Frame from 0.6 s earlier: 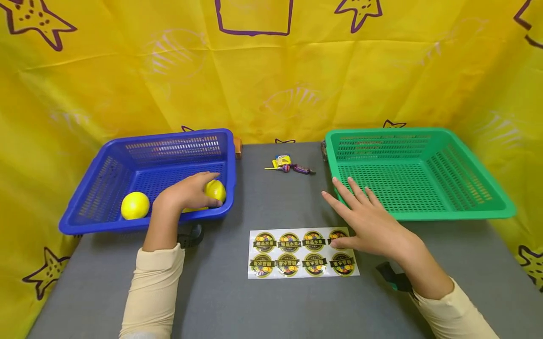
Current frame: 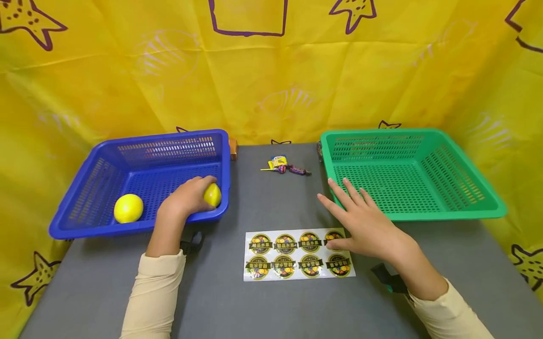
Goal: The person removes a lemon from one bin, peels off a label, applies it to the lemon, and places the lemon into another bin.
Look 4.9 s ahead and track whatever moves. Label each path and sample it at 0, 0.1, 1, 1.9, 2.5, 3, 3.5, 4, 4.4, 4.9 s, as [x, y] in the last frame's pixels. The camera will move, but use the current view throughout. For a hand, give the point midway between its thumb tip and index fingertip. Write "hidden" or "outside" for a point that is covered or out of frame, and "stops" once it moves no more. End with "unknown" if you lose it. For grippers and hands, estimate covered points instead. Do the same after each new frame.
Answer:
yellow lemon: [210, 195] [210, 195] [231, 177] [278, 208] stops
round black and gold sticker: [260, 245] [260, 245] [260, 245] [260, 245] [260, 245] [260, 245] [262, 242] [264, 242] [277, 214] [276, 201]
left hand: [211, 196] [211, 195] [235, 176] [282, 210] [272, 211] [261, 235] [261, 245] [255, 243] [271, 212] [271, 194]

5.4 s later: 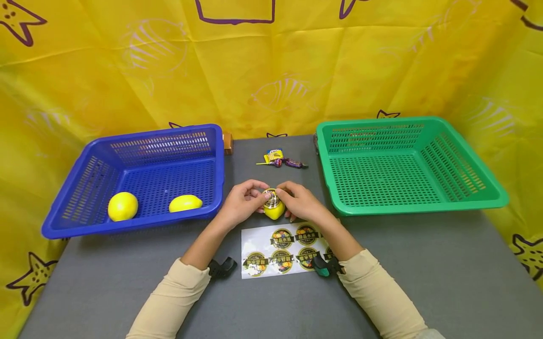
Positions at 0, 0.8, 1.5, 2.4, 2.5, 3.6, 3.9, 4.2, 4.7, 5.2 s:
yellow lemon: [273, 204] [275, 205] [274, 205] [272, 203] [272, 203] [300, 176] [337, 132] [340, 151] [337, 158] [337, 158]
round black and gold sticker: [271, 199] [275, 197] [273, 200] [271, 197] [271, 198] [301, 171] [341, 126] [338, 146] [336, 152] [335, 152]
left hand: [267, 193] [268, 196] [267, 199] [261, 194] [261, 194] [234, 180] [232, 177] [234, 179] [237, 182] [238, 183]
right hand: [272, 191] [270, 195] [272, 195] [274, 189] [273, 189] [293, 174] [330, 130] [334, 148] [331, 155] [329, 156]

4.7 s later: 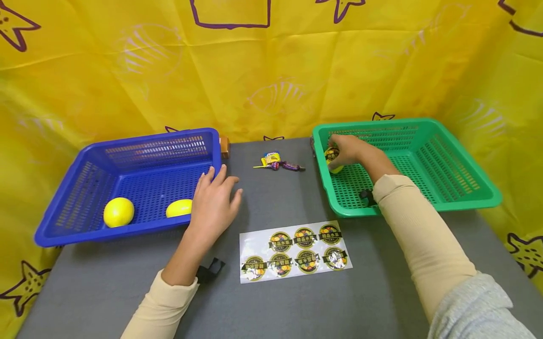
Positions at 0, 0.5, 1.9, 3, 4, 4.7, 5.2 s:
yellow lemon: [182, 209] [182, 209] [186, 203] [198, 174] [276, 193] [275, 196] [279, 199]
left hand: [235, 185] [235, 186] [188, 206] [200, 171] [279, 192] [279, 194] [280, 200]
right hand: [327, 157] [326, 158] [320, 206] stops

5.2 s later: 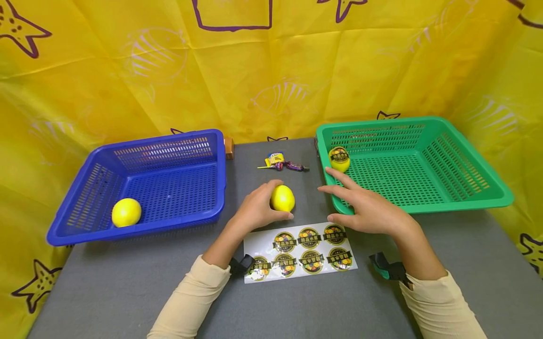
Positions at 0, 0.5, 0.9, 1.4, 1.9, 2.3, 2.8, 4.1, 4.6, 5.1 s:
round black and gold sticker: [284, 242] [284, 242] [284, 242] [286, 241] [286, 243] [286, 207] [283, 194] stops
left hand: [284, 200] [281, 203] [279, 240] [282, 243] [281, 240] [280, 203] [276, 185] [275, 188] [279, 192] [280, 194]
right hand: [322, 205] [321, 205] [322, 205] [299, 235] [302, 247] [301, 247] [295, 199] [279, 190] [279, 192] [284, 189]

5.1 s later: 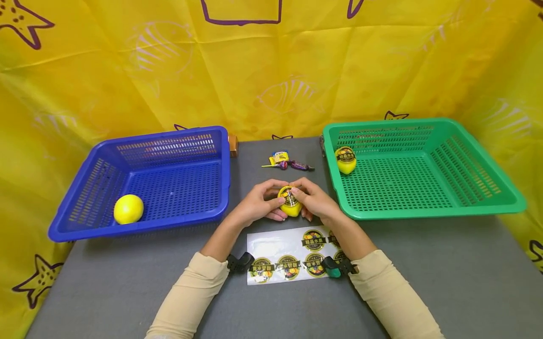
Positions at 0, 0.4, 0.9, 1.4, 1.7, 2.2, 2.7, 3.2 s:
yellow lemon: [290, 202] [289, 202] [293, 199] [364, 136] [370, 155] [368, 158] [366, 159] hidden
round black and gold sticker: [289, 198] [289, 198] [295, 197] [367, 128] [368, 149] [365, 151] [363, 152] hidden
left hand: [284, 193] [281, 194] [279, 188] [286, 203] [288, 207] [289, 210] [290, 212] unknown
right hand: [288, 189] [286, 186] [286, 198] [355, 135] [363, 149] [360, 154] [360, 155] unknown

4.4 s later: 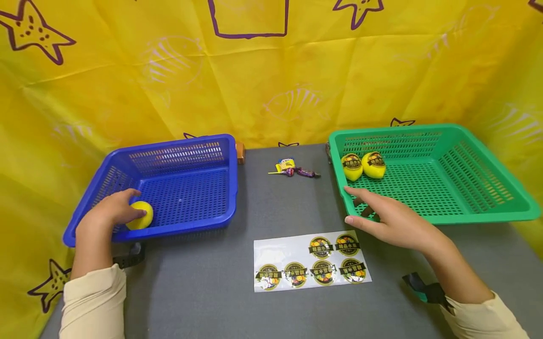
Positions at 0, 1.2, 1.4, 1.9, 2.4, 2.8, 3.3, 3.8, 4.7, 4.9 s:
yellow lemon: [139, 215] [209, 183] [247, 190] [288, 201] [283, 202] stops
round black and gold sticker: [321, 248] [321, 248] [321, 248] [321, 248] [321, 248] [321, 248] [321, 248] [323, 247] [312, 227] [294, 202]
left hand: [137, 204] [214, 170] [256, 180] [295, 203] [291, 199] [282, 202] [319, 250] [319, 251] [310, 223] [291, 197]
right hand: [345, 205] [346, 210] [348, 210] [348, 211] [347, 212] [348, 212] [347, 211] [346, 213] [336, 263] [335, 262]

